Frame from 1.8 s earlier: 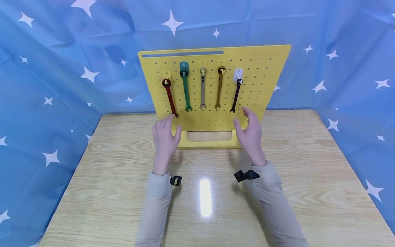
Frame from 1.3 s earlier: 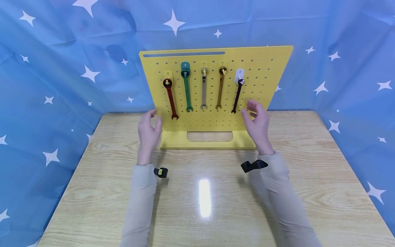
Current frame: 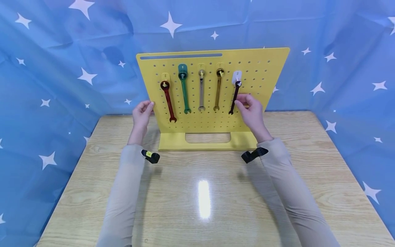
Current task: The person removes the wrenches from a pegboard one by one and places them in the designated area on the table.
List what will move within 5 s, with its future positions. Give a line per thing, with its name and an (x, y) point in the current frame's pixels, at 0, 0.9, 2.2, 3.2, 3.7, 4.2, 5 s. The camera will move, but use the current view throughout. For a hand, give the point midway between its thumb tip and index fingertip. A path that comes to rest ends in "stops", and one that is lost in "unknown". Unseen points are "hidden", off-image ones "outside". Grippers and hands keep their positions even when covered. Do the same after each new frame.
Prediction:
purple wrench: (235, 97) (234, 100) (237, 104) (236, 104) (236, 106) (237, 105) (246, 110)
right hand: (241, 99) (239, 103) (241, 107) (241, 106) (241, 108) (241, 106) (250, 112)

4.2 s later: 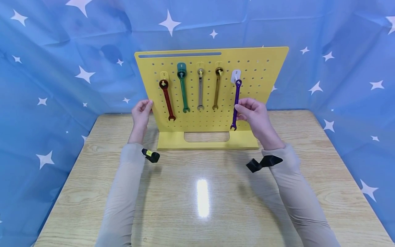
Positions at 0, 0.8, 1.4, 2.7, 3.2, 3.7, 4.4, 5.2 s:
purple wrench: (236, 104) (245, 109) (265, 118) (271, 148) (270, 153) (270, 156) stops
right hand: (240, 105) (249, 111) (268, 119) (276, 148) (274, 153) (274, 156) (273, 158) (275, 160)

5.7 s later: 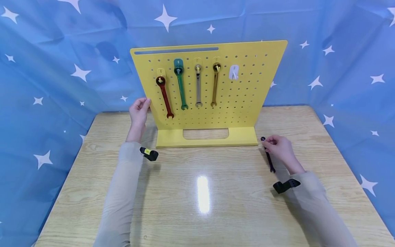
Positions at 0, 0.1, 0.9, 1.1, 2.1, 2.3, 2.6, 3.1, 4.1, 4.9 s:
right hand: (270, 143) (267, 139) (246, 120) (241, 114) (223, 95) (222, 94) (221, 93) (219, 89) (219, 90) (219, 93)

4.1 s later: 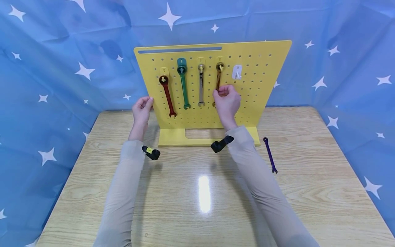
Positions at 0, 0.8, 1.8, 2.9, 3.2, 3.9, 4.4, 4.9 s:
gold wrench: (218, 85) (219, 87) (220, 92) (222, 96) (222, 96) (224, 95) (234, 97) (248, 103)
right hand: (222, 89) (222, 93) (223, 98) (225, 101) (226, 101) (227, 100) (236, 103) (251, 108)

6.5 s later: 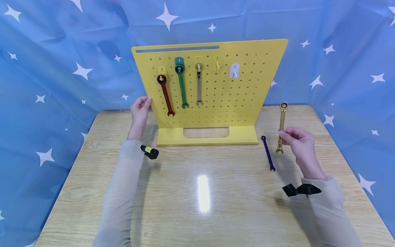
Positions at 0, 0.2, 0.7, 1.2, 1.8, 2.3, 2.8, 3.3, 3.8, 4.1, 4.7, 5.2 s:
gold wrench: (282, 128) (282, 134) (280, 144) (277, 151) (278, 152) (277, 152) (277, 153) (272, 151) stops
right hand: (284, 131) (285, 136) (285, 146) (282, 153) (281, 155) (282, 155) (283, 158) (282, 148) (265, 133) (255, 125) (239, 115) (227, 110)

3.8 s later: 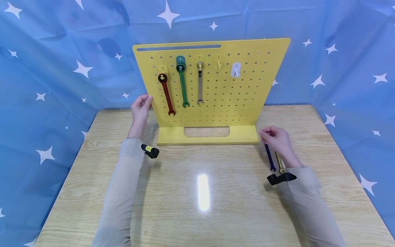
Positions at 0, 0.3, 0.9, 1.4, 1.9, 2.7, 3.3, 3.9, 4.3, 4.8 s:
right hand: (266, 132) (256, 124) (240, 115) (228, 109) (216, 99) (207, 88) (206, 83) (205, 84) (205, 84) (204, 88)

